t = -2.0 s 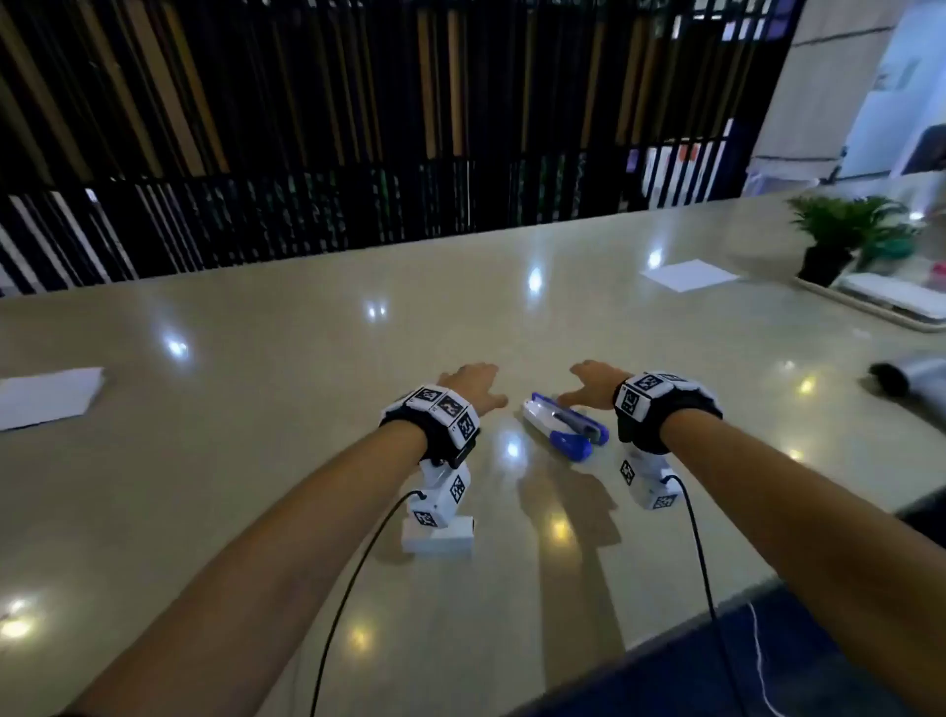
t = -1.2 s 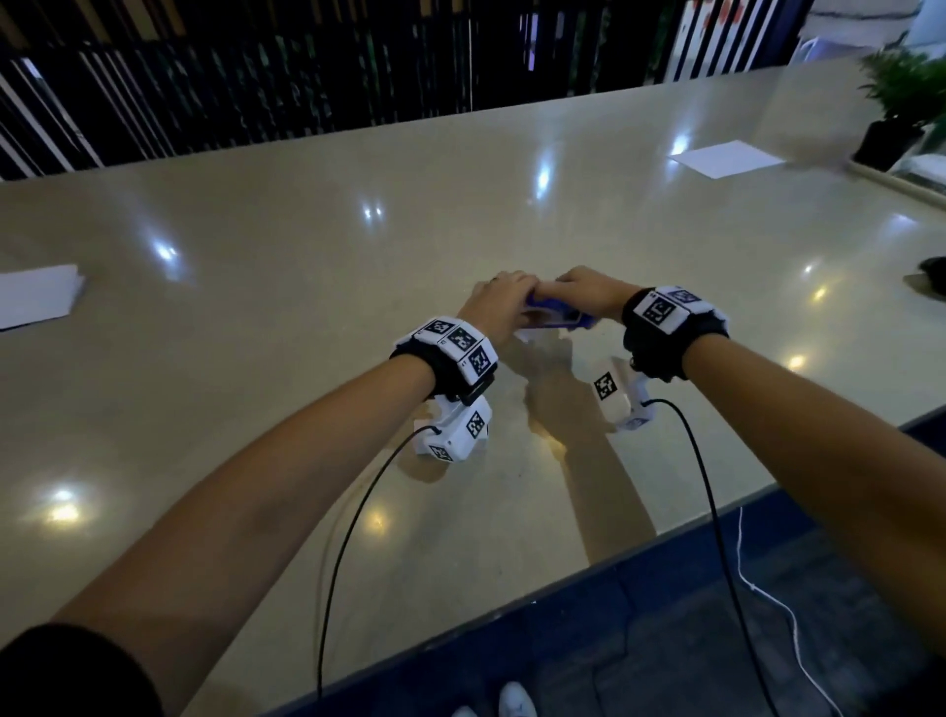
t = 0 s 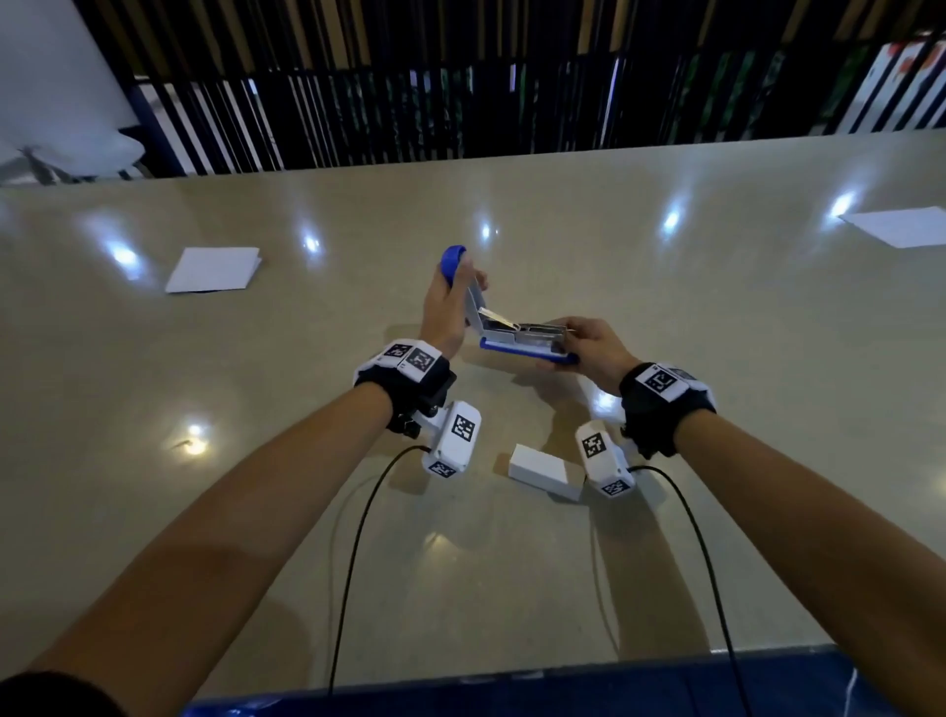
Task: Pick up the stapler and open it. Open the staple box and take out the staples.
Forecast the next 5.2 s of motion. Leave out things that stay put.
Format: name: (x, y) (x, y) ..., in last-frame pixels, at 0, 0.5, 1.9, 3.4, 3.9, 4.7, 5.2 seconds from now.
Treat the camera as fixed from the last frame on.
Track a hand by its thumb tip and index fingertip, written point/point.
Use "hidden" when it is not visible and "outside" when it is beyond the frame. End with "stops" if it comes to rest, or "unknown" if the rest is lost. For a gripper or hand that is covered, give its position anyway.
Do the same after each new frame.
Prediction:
blue stapler: (503, 328) (510, 328) (477, 377) (480, 400) stops
small white staple box: (545, 472) (545, 472) (545, 472) (528, 337) (526, 341) (520, 336) (521, 345)
left hand: (467, 255)/(477, 271) (427, 305)/(435, 290) (487, 365)/(471, 327) (538, 350)/(530, 333) (534, 349)/(529, 332) (521, 342)/(513, 318) (522, 344)/(515, 321)
right hand: (558, 339)/(540, 330) (579, 342)/(557, 326) (497, 401)/(502, 408) (529, 340)/(543, 324) (528, 341)/(539, 321) (544, 337)/(550, 318) (536, 315)/(537, 318)

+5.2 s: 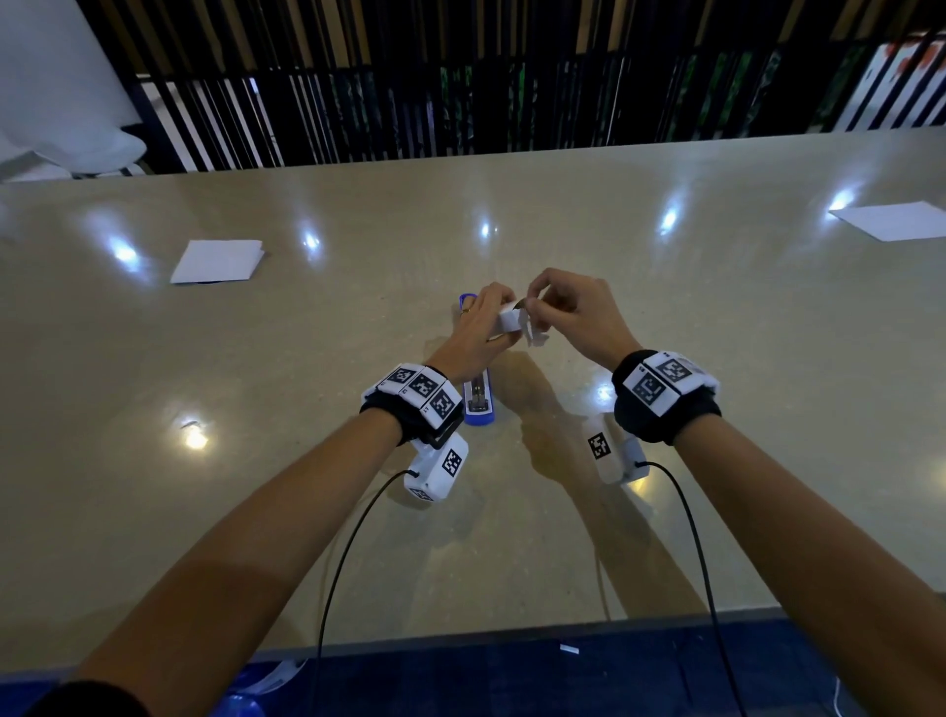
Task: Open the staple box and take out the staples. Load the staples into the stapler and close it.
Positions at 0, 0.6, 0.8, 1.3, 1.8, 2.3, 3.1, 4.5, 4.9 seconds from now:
small white staple box: (514, 319) (510, 309) (511, 308) (503, 308) (501, 283) stops
left hand: (518, 328)/(510, 307) (519, 328)/(509, 302) (516, 330)/(518, 303) (516, 321)/(513, 304) (507, 292)/(514, 263) (507, 290)/(515, 265) (508, 301)/(512, 276) (502, 296)/(500, 277) (507, 286)/(509, 286)
right hand: (531, 299)/(531, 302) (508, 322)/(523, 298) (507, 325)/(523, 295) (522, 304)/(518, 295) (517, 286)/(517, 274) (521, 295)/(521, 284) (515, 290)/(515, 286) (584, 266)/(581, 269) (568, 273)/(565, 272)

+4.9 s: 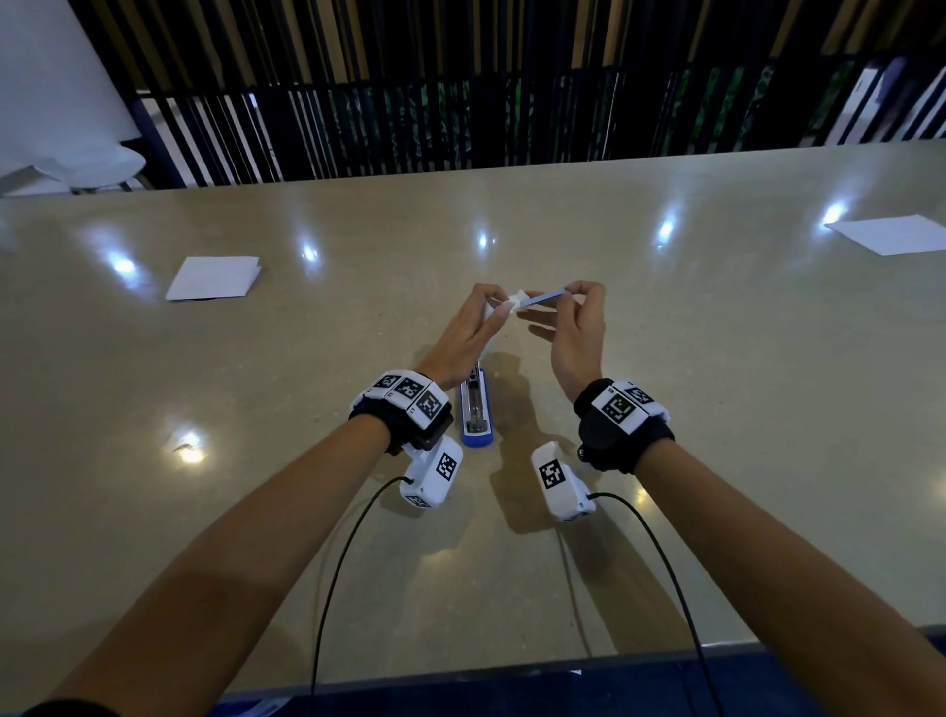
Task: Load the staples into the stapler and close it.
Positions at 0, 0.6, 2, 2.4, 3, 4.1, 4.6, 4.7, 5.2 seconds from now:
small white staple box: (501, 308) (494, 314) (491, 314) (498, 314) (503, 314) (550, 370) (562, 416) stops
strip of metal staples: (544, 297) (525, 296) (522, 304) (528, 301) (529, 303) (610, 286) (621, 306) (591, 316) (485, 321)
left hand: (505, 306)/(507, 305) (510, 315)/(497, 308) (505, 312)/(497, 301) (514, 315)/(508, 307) (522, 313)/(517, 304) (568, 371)/(567, 347) (575, 363)/(557, 351) (558, 327)/(554, 321) (486, 331)/(480, 330)
right hand: (567, 292)/(564, 292) (551, 286)/(547, 284) (548, 296)/(545, 292) (554, 293)/(551, 289) (556, 295)/(552, 291) (638, 286)/(635, 282) (647, 303)/(644, 302) (619, 308)/(614, 308) (500, 296)/(496, 302)

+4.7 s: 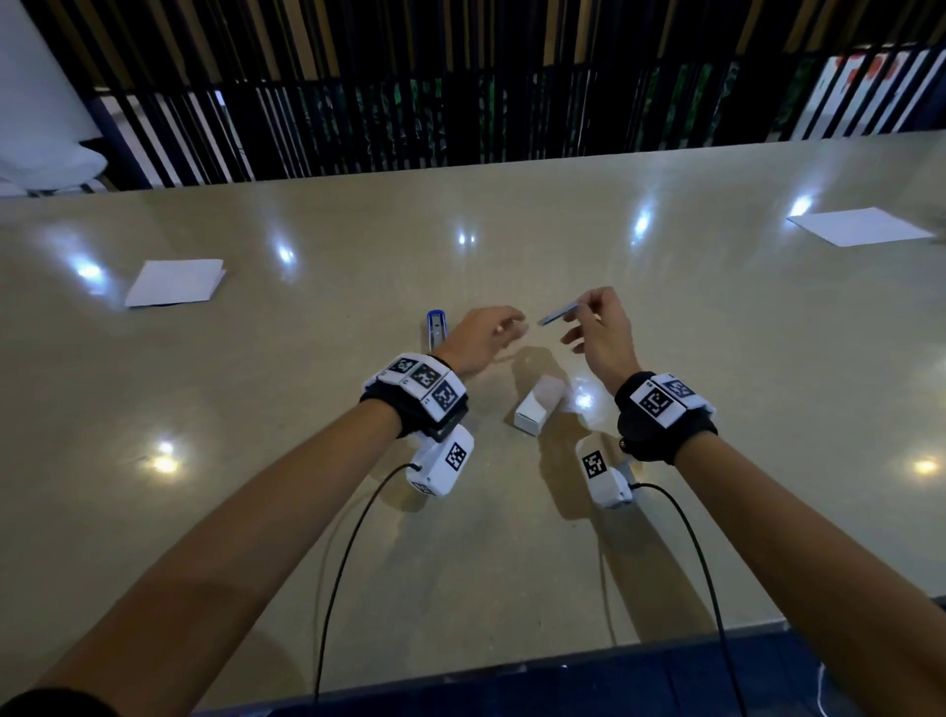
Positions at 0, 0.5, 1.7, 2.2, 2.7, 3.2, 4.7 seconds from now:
blue stapler: (436, 334) (436, 334) (436, 334) (436, 334) (436, 334) (436, 334) (446, 387)
strip of metal staples: (557, 313) (451, 321) (442, 384) (441, 385) (440, 386) (441, 387) hidden
left hand: (524, 325)/(522, 319) (452, 331)/(447, 330) (449, 447)/(430, 369) (448, 450)/(431, 369) (448, 451)/(430, 369) (450, 450)/(430, 369) (457, 447)/(438, 376)
right hand: (584, 304)/(579, 305) (466, 296)/(462, 302) (438, 380)/(438, 372) (439, 377)/(438, 372) (437, 378)/(436, 374) (441, 392)/(440, 362) (432, 321)/(426, 318)

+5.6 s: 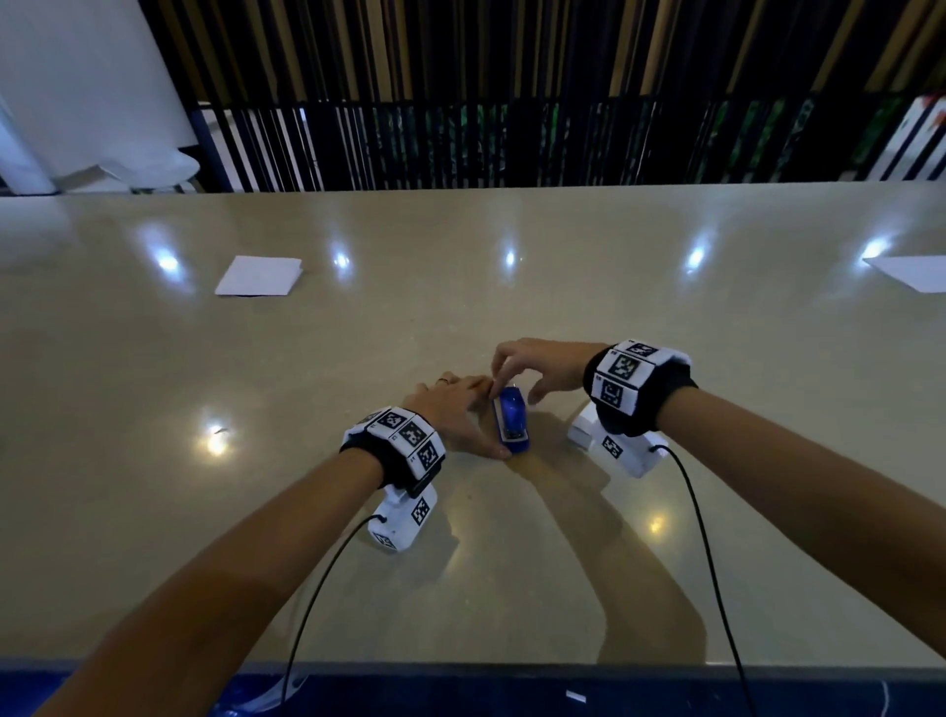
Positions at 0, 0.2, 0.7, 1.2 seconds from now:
blue stapler: (511, 417) (508, 415) (642, 365) (685, 378)
right hand: (528, 401)/(493, 392) (522, 396)/(491, 389) (633, 354)/(653, 349) (674, 364)/(701, 363)

